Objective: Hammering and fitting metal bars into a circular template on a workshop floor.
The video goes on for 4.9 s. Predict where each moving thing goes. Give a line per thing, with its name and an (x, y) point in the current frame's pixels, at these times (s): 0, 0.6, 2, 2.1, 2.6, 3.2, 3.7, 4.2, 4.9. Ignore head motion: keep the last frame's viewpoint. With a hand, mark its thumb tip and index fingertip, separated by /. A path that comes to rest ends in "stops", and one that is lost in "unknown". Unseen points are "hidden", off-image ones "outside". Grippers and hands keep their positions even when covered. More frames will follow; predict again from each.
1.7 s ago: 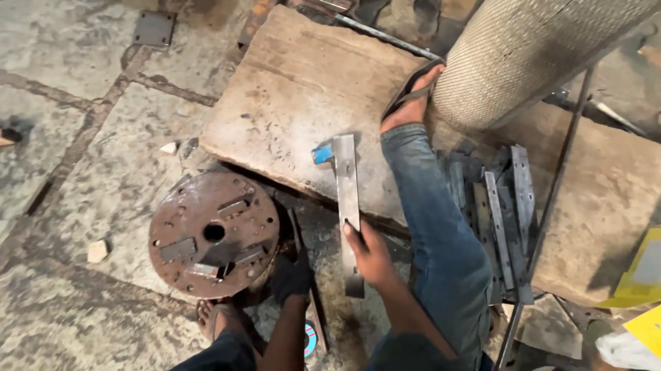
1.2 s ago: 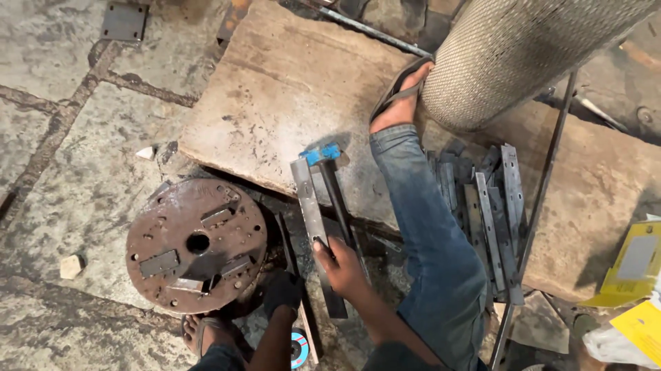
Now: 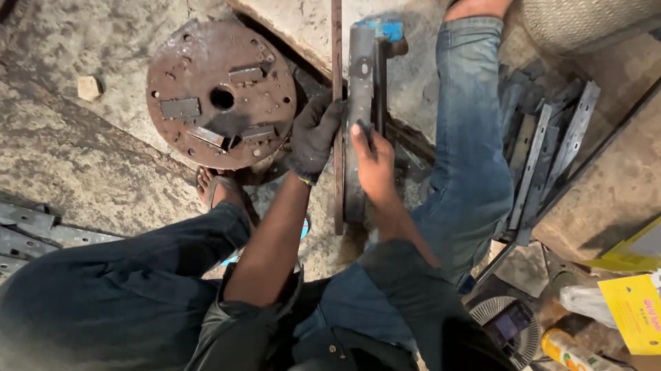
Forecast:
left hand: (339, 106)/(341, 93) (340, 103)/(344, 98) (329, 97)/(330, 85) (330, 98)/(333, 89) (338, 104)/(342, 98) (339, 106)/(342, 106) (335, 107)/(340, 100) (334, 106)/(339, 96) (335, 106)/(337, 94)
right hand: (356, 128)/(355, 143) (353, 127)/(350, 139) (357, 126)/(357, 121) stops

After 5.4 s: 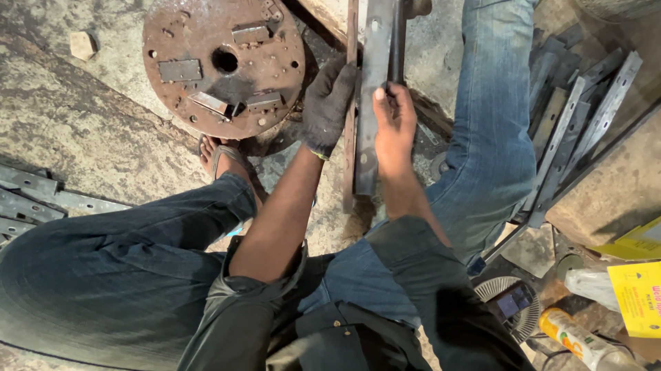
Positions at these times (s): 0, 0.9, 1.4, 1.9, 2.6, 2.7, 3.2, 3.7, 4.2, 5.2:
grey slotted flat metal bar: (372, 85) (371, 87) (372, 87) (372, 87) (365, 89) (369, 89) (370, 104) (368, 73) (288, 73) (271, 83)
long rusty straight bar: (351, 87) (354, 89) (354, 89) (355, 90) (347, 94) (340, 101) (326, 138) (318, 144) stops
blue-headed hammer: (399, 50) (399, 50) (399, 50) (399, 50) (399, 50) (399, 50) (399, 50) (399, 50) (406, 49) (282, 83)
left hand: (350, 71)/(353, 59) (353, 74)/(353, 61) (353, 74)/(356, 66) (354, 74)/(356, 61) (348, 80)/(350, 70) (344, 94)/(341, 88) (330, 137)/(320, 138) (367, 127)/(359, 113) (308, 127)/(306, 128) (287, 121)/(285, 125)
right hand: (377, 94)/(377, 93) (375, 95)/(374, 91) (375, 95)/(373, 93) (376, 95)/(374, 93) (370, 97)/(371, 96) (370, 96)/(374, 95) (369, 102)/(377, 102) (365, 84)/(376, 78) (396, 105)/(419, 98) (313, 132)/(326, 150)

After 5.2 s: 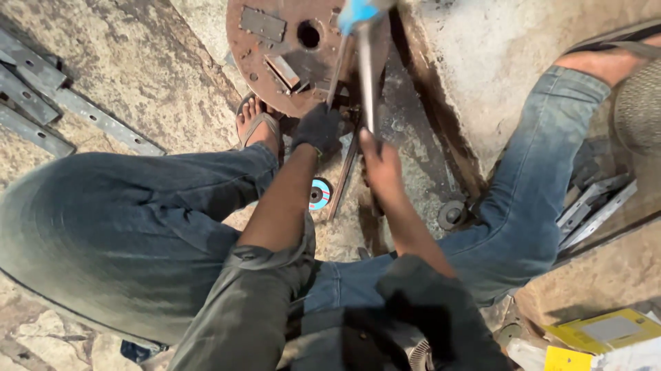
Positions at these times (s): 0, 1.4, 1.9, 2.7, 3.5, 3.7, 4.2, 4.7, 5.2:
grey slotted flat metal bar: (338, 67) (327, 54) (332, 62) (327, 68) (335, 59) (333, 57) (345, 75) (410, 69) (430, 107)
blue-headed hammer: (366, 77) (385, 71) (402, 89) (405, 82) (388, 78) (374, 74) (459, 118) (475, 119) (475, 119)
left hand: (336, 110)/(329, 112) (325, 109)/(321, 115) (329, 119)/(325, 123) (326, 120)/(322, 127) (330, 108)/(327, 113) (333, 116)/(327, 122) (340, 132)/(334, 132) (393, 136)/(376, 132) (380, 123)/(385, 127)
right hand: (367, 135)/(368, 156) (372, 133)/(376, 134) (377, 159)/(380, 167) (383, 153)/(385, 160) (372, 142)/(381, 145) (366, 135)/(376, 144) (426, 150)/(440, 158) (426, 117)/(446, 119) (426, 125)/(428, 125)

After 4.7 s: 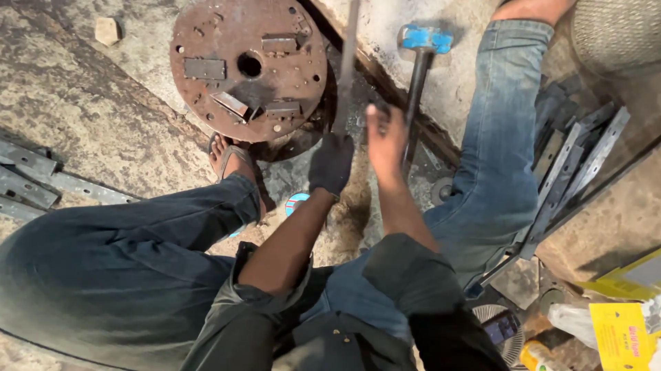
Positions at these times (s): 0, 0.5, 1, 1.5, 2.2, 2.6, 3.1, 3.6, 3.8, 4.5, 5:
grey slotted flat metal bar: (347, 72) (377, 100) (336, 117) (347, 114) (348, 117) (345, 118) (343, 117) (339, 102) (351, 125) (365, 139) (383, 139)
left hand: (352, 136)/(338, 137) (338, 128)/(347, 130) (331, 107)/(341, 122) (339, 100)/(350, 123) (341, 101)/(351, 122) (338, 101)/(347, 122) (336, 99)/(347, 120) (339, 109)/(351, 128) (349, 110)/(353, 122) (351, 130)/(356, 142) (336, 166)/(321, 165)
right hand: (378, 110)/(397, 106) (378, 117)/(382, 116) (330, 200)/(340, 158) (356, 218)/(362, 175) (440, 226)/(439, 197) (456, 241)/(449, 210) (324, 208)/(277, 88) (324, 144)/(318, 122) (380, 128)/(383, 116) (372, 131)/(374, 133) (394, 133)/(390, 136)

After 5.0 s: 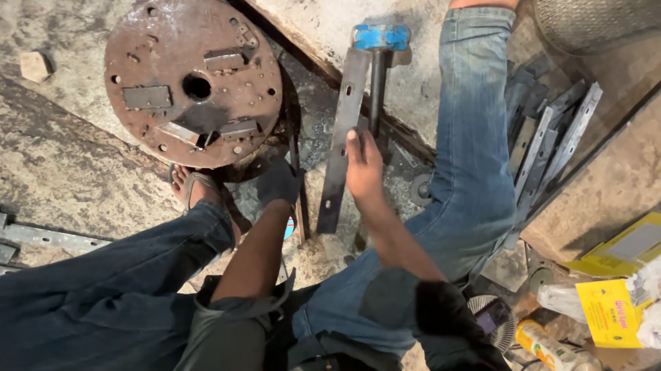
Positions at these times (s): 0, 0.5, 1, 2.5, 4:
grey slotted flat metal bar: (343, 141) (359, 147) (367, 146) (379, 129) (372, 142)
long rusty straight bar: (295, 165) (309, 168) (341, 129) (339, 139) (358, 147)
left hand: (303, 172)/(288, 172) (310, 181)/(304, 178) (343, 122)/(345, 110) (340, 117)/(339, 119) (359, 127)/(358, 132)
right hand: (352, 135)/(350, 137) (364, 134)/(360, 137) (370, 135)/(368, 141) (370, 132)/(371, 134) (382, 126)/(384, 156)

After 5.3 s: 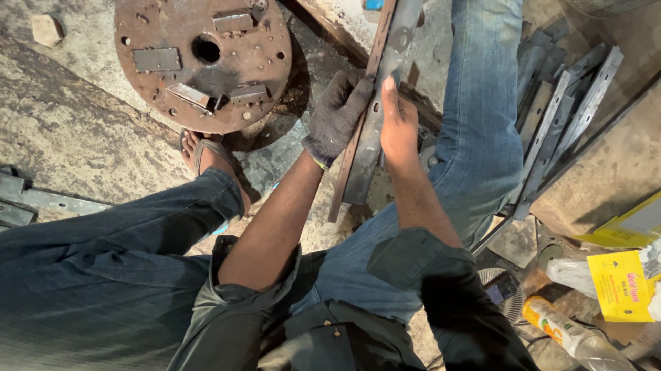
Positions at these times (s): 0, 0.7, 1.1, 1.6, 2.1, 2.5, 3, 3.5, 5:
grey slotted flat metal bar: (378, 99) (377, 100) (378, 100) (377, 100) (377, 101) (378, 100) (358, 98) (312, 77) (247, 73)
long rusty straight bar: (362, 101) (363, 102) (363, 102) (363, 102) (363, 103) (351, 102) (323, 118) (327, 130) (327, 130)
blue-headed hammer: (387, 54) (387, 54) (387, 54) (387, 54) (387, 54) (387, 54) (387, 54) (387, 54) (262, 97)
left hand: (368, 84)/(361, 94) (367, 85)/(359, 96) (368, 85)/(360, 96) (368, 85)/(361, 96) (367, 86)/(360, 97) (358, 84)/(356, 87) (326, 128)/(317, 131) (324, 130)/(316, 124) (265, 106)/(265, 112)
right hand: (392, 82)/(394, 116) (392, 82)/(394, 116) (391, 81)/(394, 116) (391, 83)/(393, 116) (390, 83)/(393, 119) (392, 82)/(392, 114) (349, 98)/(364, 116) (318, 91)/(331, 89) (287, 139)/(301, 145)

